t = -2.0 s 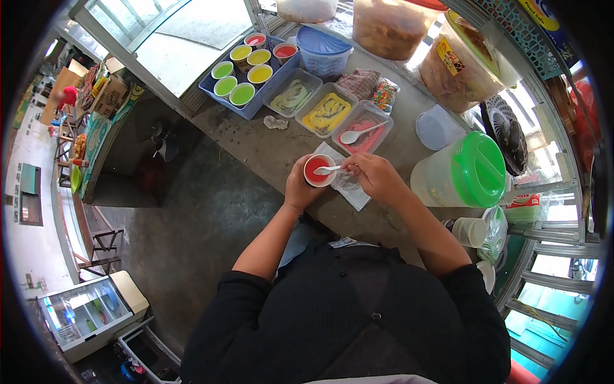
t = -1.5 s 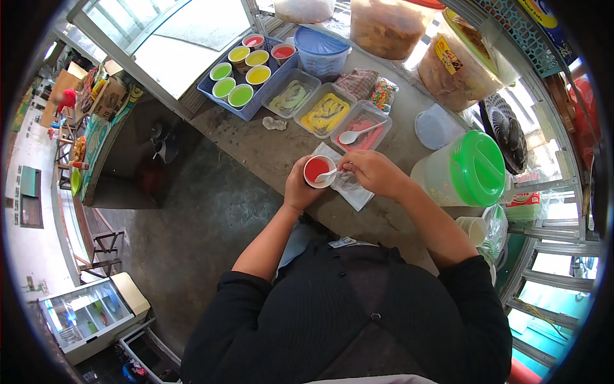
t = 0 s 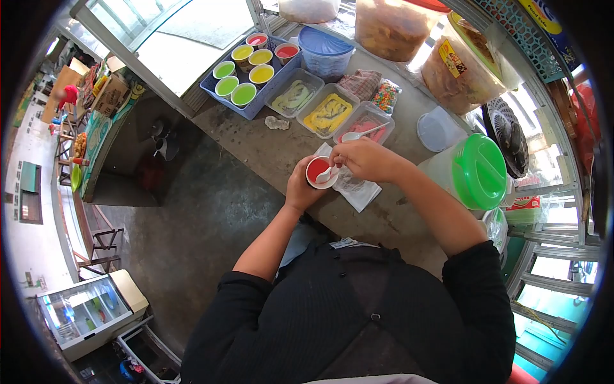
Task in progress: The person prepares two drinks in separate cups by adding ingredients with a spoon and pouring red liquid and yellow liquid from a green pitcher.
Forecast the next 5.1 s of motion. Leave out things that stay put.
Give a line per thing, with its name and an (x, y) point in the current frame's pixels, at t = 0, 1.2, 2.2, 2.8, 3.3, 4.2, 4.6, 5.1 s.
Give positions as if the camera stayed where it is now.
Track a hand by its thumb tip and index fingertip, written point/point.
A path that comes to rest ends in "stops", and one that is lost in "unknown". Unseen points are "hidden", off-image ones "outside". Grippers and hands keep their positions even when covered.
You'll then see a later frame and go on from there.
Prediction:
white plastic spoon: (329, 172) (331, 169) (333, 167) (332, 170) (339, 168) (367, 210) (382, 197) (333, 176)
right hand: (339, 162)/(336, 162) (342, 154)/(338, 158) (348, 152)/(343, 157) (344, 150)/(341, 157) (358, 139)/(354, 149) (390, 231)/(380, 222) (409, 201)/(399, 200) (347, 193)/(339, 184)

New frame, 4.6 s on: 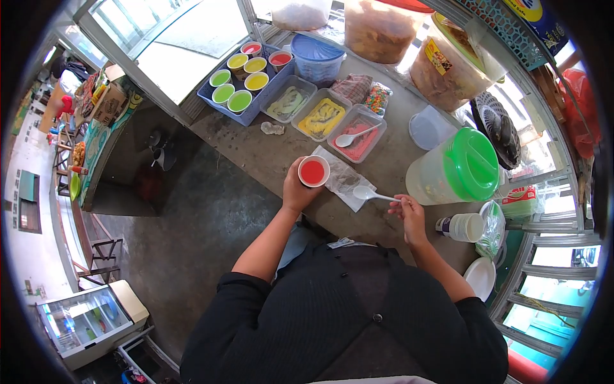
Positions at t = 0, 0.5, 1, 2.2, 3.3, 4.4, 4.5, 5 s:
paper cup with red mixture: (314, 171) (318, 176) (318, 164) (316, 160) (316, 156) stops
white plastic spoon: (377, 196) (328, 175) (317, 154) (328, 153) (327, 151) (327, 149) stops
white plastic spoon: (356, 135) (356, 135) (356, 135) (358, 140) (360, 154) (375, 158) (376, 153) (346, 162)
left hand: (322, 181)/(305, 157) (327, 187)/(313, 160) (326, 179)/(318, 147) (312, 177)/(318, 145) (313, 172)/(319, 142) stops
right hand: (404, 198)/(394, 197) (342, 191)/(334, 183) (322, 151)/(322, 150) (364, 136)/(361, 130) (368, 146)/(366, 149) (374, 151)/(374, 149) (375, 144)/(374, 143) (347, 145)/(344, 141)

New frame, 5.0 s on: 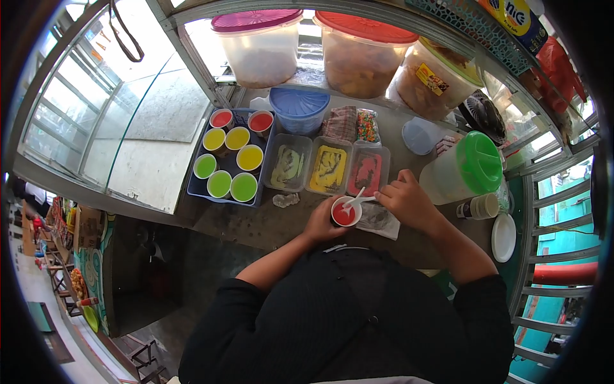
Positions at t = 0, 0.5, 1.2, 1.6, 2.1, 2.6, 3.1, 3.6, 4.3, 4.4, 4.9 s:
paper cup with red mixture: (346, 211) (345, 211) (338, 213) (336, 212) (335, 212) (335, 213) (343, 212) (389, 211) (435, 227) (436, 228) (434, 233)
white plastic spoon: (356, 199) (354, 200) (343, 205) (347, 218) (340, 214) (342, 210) (357, 209) (402, 216) (450, 228) (443, 228) (455, 226)
white plastic spoon: (366, 200) (386, 175) (375, 184) stops
left hand: (351, 227)/(342, 197) (351, 226)/(341, 196) (342, 225)/(333, 198) (341, 224)/(330, 197) (343, 225)/(330, 197) (341, 225)/(330, 197) (351, 225)/(338, 197) (393, 225)/(388, 191) (437, 240)/(436, 209) (438, 241)/(437, 212) (442, 250)/(432, 215)
right hand: (385, 200)/(380, 196) (397, 182)/(399, 180) (342, 200)/(340, 194) (349, 218)/(350, 217) (344, 218)/(343, 215) (351, 212)/(349, 208) (368, 213)/(367, 209) (414, 216)/(412, 216) (462, 224)/(457, 225) (458, 221)/(449, 225) (475, 223)/(468, 225)

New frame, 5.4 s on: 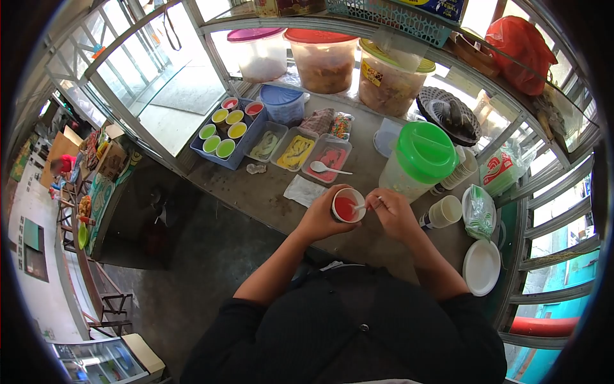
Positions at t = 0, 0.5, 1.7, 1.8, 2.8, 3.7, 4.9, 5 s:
paper cup with red mixture: (348, 205) (347, 207) (348, 222) (348, 225) (346, 209) (348, 216) (346, 211) (345, 210)
white plastic spoon: (363, 205) (362, 206) (354, 212) (345, 219) (358, 204) (352, 207) (346, 209) (345, 212)
left hand: (357, 226)/(349, 189) (357, 226)/(347, 189) (356, 247)/(352, 205) (356, 248)/(352, 207) (355, 230)/(346, 194) (357, 237)/(349, 201) (357, 232)/(344, 192) (357, 232)/(344, 192)
right hand: (371, 200)/(369, 204) (374, 206)/(371, 205) (362, 212)/(357, 211) (351, 222)/(345, 218) (362, 194)/(366, 201) (358, 205)/(358, 203) stops

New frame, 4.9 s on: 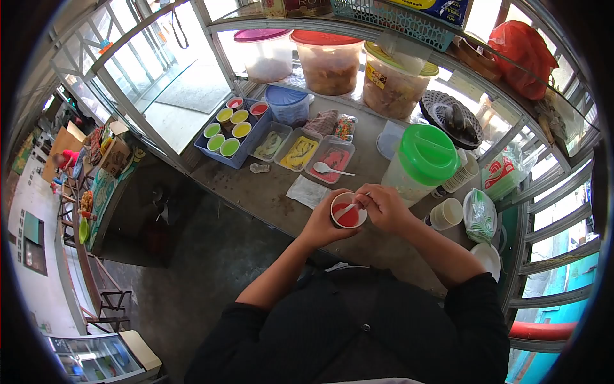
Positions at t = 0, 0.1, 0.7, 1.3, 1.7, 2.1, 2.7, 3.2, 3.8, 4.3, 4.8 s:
paper cup with red mixture: (348, 210) (348, 210) (351, 221) (336, 202) (334, 201) (339, 197) (339, 193) (343, 196) (335, 194) (342, 200) (330, 200)
white plastic spoon: (348, 208) (348, 211) (344, 212) (349, 199) (352, 190) (350, 198) (368, 179) (355, 195) (360, 192) (372, 165) (343, 203)
left hand: (359, 232)/(347, 192) (359, 232)/(347, 192) (363, 240)/(357, 201) (348, 217)/(332, 184) (346, 219)/(331, 181) (346, 210)/(334, 176) (355, 211)/(333, 174) (352, 213)/(338, 177) (351, 210)/(333, 177) (353, 219)/(340, 185) (340, 219)/(328, 183)
right hand: (358, 199)/(358, 199) (358, 202)/(358, 202) (354, 216)/(349, 210) (366, 187)/(358, 196) (371, 199)/(370, 196) (368, 192)/(361, 197) (408, 183)/(394, 184) (371, 202)/(370, 203) (397, 191)/(385, 192) (415, 175)/(401, 174) (350, 208)/(347, 194)

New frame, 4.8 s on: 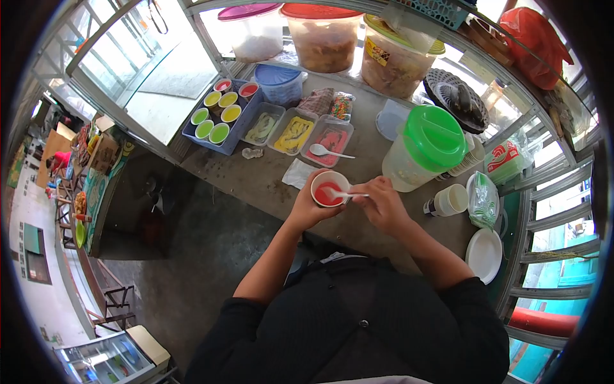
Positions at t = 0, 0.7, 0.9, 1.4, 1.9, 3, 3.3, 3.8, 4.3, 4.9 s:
paper cup with red mixture: (330, 189) (303, 187) (297, 184) (298, 186) (298, 189) (305, 190) (306, 191) (305, 190) stops
white plastic spoon: (345, 195) (316, 187) (310, 186) (311, 191) (312, 190) (315, 202) (313, 202) (312, 203) stops
clear pitcher with green lid: (425, 147) (425, 147) (423, 147) (413, 157) (346, 160) (335, 162) (334, 162) (332, 159) (331, 163) (328, 157)
left hand: (342, 209)/(327, 170) (311, 204)/(304, 174) (302, 204)/(300, 171) (297, 205)/(305, 175) (298, 207)/(305, 176) (304, 205)/(310, 176) (304, 206)/(310, 177) (304, 205)/(309, 177) stops
right hand: (353, 201)/(349, 185) (464, 144)/(471, 145) (461, 130)/(469, 128) (453, 153)/(467, 152) (377, 140)/(385, 144) (339, 151)/(344, 155) (338, 152)/(341, 157) (329, 156)/(330, 159) (333, 157)/(334, 159) (335, 142)/(339, 141)

